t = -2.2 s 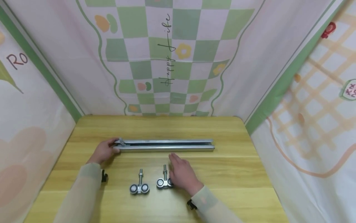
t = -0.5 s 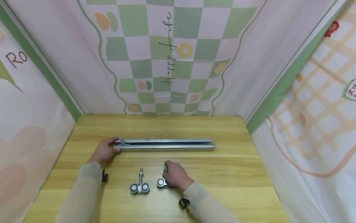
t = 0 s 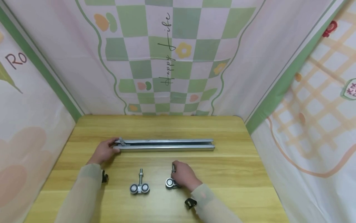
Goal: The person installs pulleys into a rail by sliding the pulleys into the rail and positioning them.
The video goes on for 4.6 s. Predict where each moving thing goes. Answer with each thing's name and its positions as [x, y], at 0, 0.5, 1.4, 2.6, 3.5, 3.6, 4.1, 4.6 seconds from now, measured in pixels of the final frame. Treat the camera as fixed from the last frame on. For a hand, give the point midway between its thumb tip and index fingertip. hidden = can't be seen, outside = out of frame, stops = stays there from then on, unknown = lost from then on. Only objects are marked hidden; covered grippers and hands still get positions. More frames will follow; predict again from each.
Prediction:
silver wheeled pulley with bolt: [172, 180] [175, 180] [176, 180] [179, 175] [175, 173] [175, 173] [177, 172] [183, 169]
right hand: [180, 171] [182, 168] [182, 169] [186, 163] [185, 166] [184, 166] [187, 164] [193, 162]

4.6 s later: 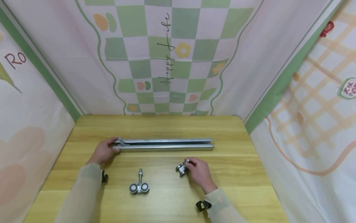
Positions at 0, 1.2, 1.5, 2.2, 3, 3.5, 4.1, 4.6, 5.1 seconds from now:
silver wheeled pulley with bolt: [182, 168] [202, 161] [210, 160] [222, 154] [224, 146] [221, 145] [218, 145] [214, 144] [212, 144]
right hand: [193, 161] [214, 153] [223, 152] [235, 146] [237, 139] [234, 138] [229, 137] [225, 138] [222, 136]

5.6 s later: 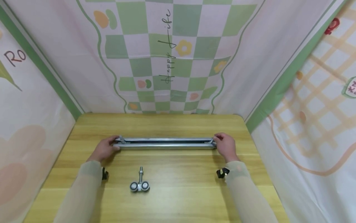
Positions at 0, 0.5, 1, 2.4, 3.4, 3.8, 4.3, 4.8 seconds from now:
silver wheeled pulley with bolt: [211, 142] [205, 142] [204, 142] [198, 142] [188, 142] [184, 142] [181, 142] [175, 141]
right hand: [222, 136] [215, 137] [213, 136] [206, 137] [196, 138] [192, 138] [188, 138] [183, 138]

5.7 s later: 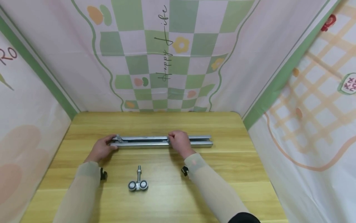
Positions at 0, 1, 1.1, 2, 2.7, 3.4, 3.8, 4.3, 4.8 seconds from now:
right hand: [176, 136] [175, 135] [176, 134] [168, 140] [160, 154] [150, 169] stops

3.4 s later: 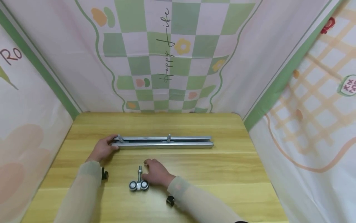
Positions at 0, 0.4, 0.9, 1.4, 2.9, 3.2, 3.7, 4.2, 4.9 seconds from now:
silver wheeled pulley with bolt: [139, 182] [139, 182] [139, 182] [141, 181] [146, 180] [148, 179] [152, 175] [155, 173] [155, 170]
right hand: [150, 169] [148, 170] [146, 171] [149, 171] [153, 169] [155, 167] [160, 161] [161, 158] [164, 161]

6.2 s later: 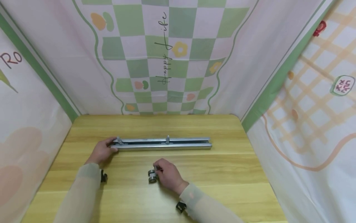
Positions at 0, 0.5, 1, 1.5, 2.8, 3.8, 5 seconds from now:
silver wheeled pulley with bolt: [153, 175] [153, 176] [155, 175] [163, 172] [197, 161] [214, 155] [218, 143]
right hand: [163, 168] [162, 171] [164, 171] [172, 167] [208, 156] [226, 149] [230, 136]

